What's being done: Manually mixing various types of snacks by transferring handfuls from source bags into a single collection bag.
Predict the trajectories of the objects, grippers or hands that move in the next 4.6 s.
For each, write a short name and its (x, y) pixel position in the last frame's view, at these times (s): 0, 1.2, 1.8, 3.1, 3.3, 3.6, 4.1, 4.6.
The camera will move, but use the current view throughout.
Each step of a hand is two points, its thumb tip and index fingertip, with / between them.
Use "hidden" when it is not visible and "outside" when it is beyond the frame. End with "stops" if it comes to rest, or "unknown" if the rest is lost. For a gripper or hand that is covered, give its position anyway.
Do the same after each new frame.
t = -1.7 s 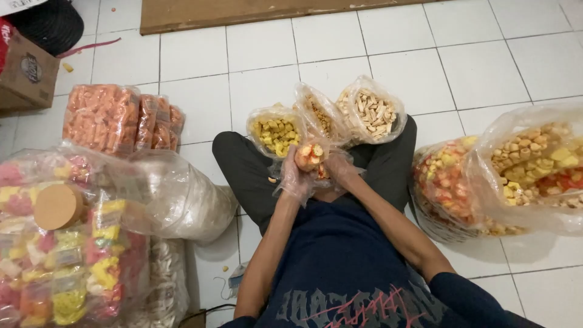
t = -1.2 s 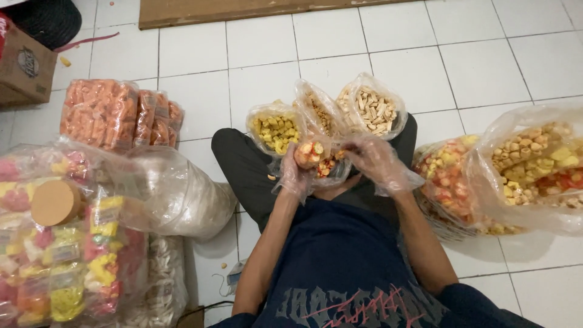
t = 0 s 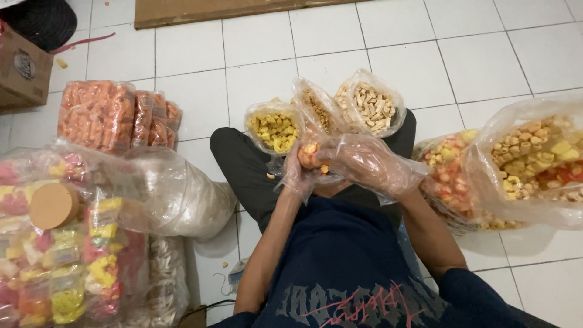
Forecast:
orange snack piece: hidden hidden hidden (353, 124) (340, 129) (319, 139) hidden hidden
left hand: (298, 135)/(306, 146) (286, 132)/(297, 143) (288, 134)/(299, 143) (290, 136)/(301, 142) (293, 134)/(304, 143) (294, 135)/(302, 143) stops
right hand: (333, 170)/(318, 158) (324, 164)/(325, 161) (325, 156)/(326, 156) (352, 130)/(355, 124) (342, 132)/(343, 124) (323, 139)/(338, 133) (330, 139)/(328, 139) (324, 144)/(330, 138)

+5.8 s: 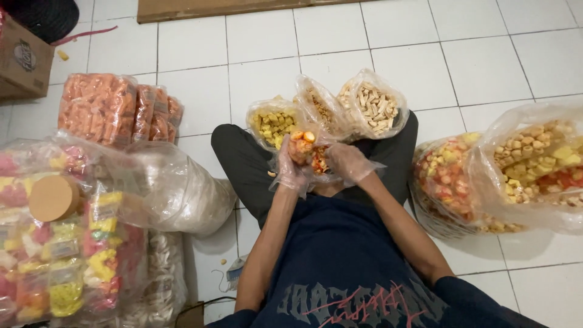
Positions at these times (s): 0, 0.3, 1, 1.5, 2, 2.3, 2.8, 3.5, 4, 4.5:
clear pouch of red-orange snacks: (302, 146) (305, 146) (308, 147) (312, 148) (310, 152) (312, 153) (309, 150) (303, 148) stops
orange snack piece: hidden hidden hidden (349, 131) (314, 142) hidden hidden hidden hidden hidden
left hand: (284, 135)/(293, 148) (293, 130)/(293, 151) (293, 131)/(300, 144) (295, 132)/(303, 146) (297, 135)/(305, 144) (297, 136)/(305, 144) (297, 138)/(306, 143) (287, 136)/(299, 147) stops
right hand: (332, 160)/(332, 162) (330, 163)/(329, 160) (330, 155)/(333, 158) (348, 137)/(352, 132) (321, 153)/(323, 149) (318, 141)/(323, 149) (321, 153)/(316, 142) (328, 165)/(326, 163) (322, 166)/(326, 163) (320, 165)/(323, 164)

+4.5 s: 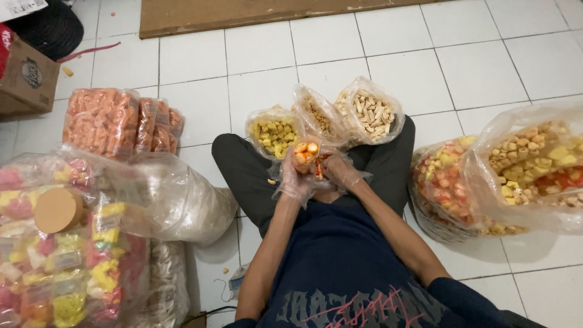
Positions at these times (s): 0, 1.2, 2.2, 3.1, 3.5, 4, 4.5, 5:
left hand: (288, 140)/(302, 151) (296, 141)/(308, 152) (297, 141)/(306, 152) (299, 143)/(306, 152) (300, 145)/(308, 151) (298, 142)/(307, 153) (293, 140)/(304, 151) (292, 144)/(303, 154)
right hand: (322, 171)/(325, 169) (321, 143)/(315, 137) (323, 163)/(322, 156) (320, 164)/(331, 160) (317, 174)/(325, 165) (316, 159)/(329, 160) (327, 145)/(327, 143) (329, 165)/(328, 164)

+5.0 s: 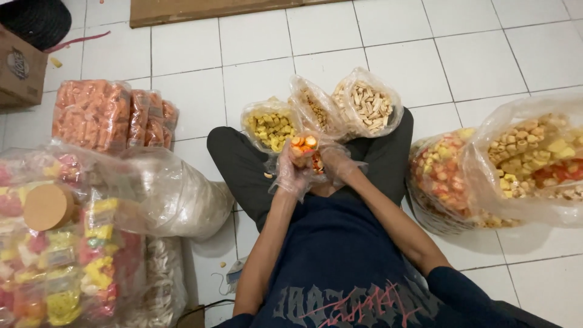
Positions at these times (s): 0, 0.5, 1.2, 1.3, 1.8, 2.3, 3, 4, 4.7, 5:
left hand: (286, 138)/(297, 149) (294, 137)/(301, 142) (293, 137)/(300, 147) (293, 136)/(300, 146) (295, 136)/(303, 146) (293, 137)/(300, 146) (292, 134)/(299, 146) (292, 134)/(300, 144) (295, 134)/(302, 146) (298, 134)/(306, 146)
right hand: (324, 159)/(323, 157) (320, 148)/(325, 148) (323, 153)/(325, 154) (321, 156)/(322, 158) (311, 155)/(322, 153) (313, 158)/(323, 157) (317, 162)/(320, 162) (327, 144)/(319, 144) (321, 151)/(316, 132) (314, 152)/(320, 141)

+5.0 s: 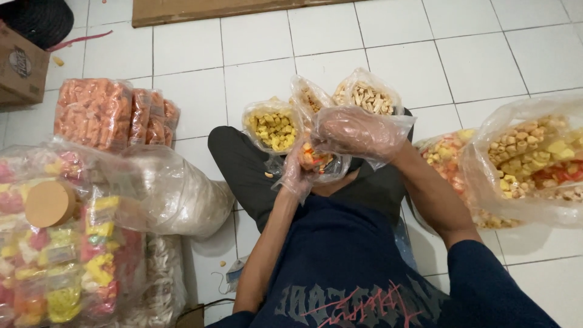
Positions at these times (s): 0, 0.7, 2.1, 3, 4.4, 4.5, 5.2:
clear pouch of red-orange snacks: (309, 155) (310, 152) (308, 152) (309, 150) (308, 140) (312, 131) (468, 54)
left hand: (302, 134)/(309, 146) (298, 132)/(307, 148) (298, 133)/(304, 142) (295, 134)/(300, 147) (289, 136)/(293, 124) (289, 129)/(296, 113) (454, 83)/(449, 86)
right hand: (318, 151)/(324, 141) (326, 141)/(309, 127) (319, 164)/(314, 140) (325, 159)/(323, 142) (325, 136)/(323, 134) (325, 128)/(322, 126) (479, 50)/(488, 48)

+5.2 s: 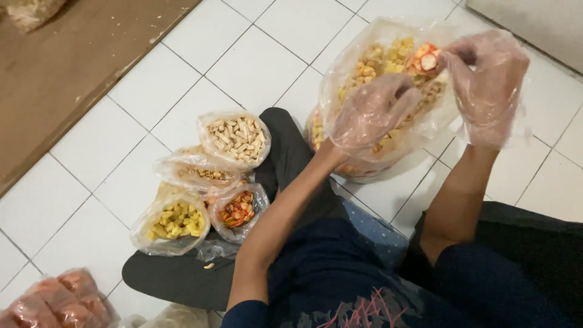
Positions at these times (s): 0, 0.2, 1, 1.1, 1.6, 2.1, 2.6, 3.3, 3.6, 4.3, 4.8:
clear pouch of red-orange snacks: (424, 64) (420, 71) (405, 65) (401, 67) (560, 174) stops
empty clear plastic pouch: hidden hidden hidden hidden hidden hidden hidden (333, 109) (353, 113) (346, 144) (325, 159)
left hand: (412, 96)/(409, 98) (417, 109)/(417, 99) (408, 111)/(405, 111) (412, 110)/(408, 110) (446, 142)/(430, 141) (407, 181)/(387, 186) (362, 177)/(354, 177) (361, 147)/(360, 117) (359, 116)/(366, 111) (336, 145)/(335, 135) (308, 166)/(306, 169)
right hand: (438, 56)/(446, 54) (436, 61)/(440, 60) (410, 64)/(416, 58) (416, 62)/(417, 52) (475, 102)/(473, 96) (408, 142)/(409, 139) (315, 112)/(321, 111) (364, 100)/(370, 101) (374, 131)/(371, 144) (357, 138)/(366, 126) (349, 144)/(348, 136)

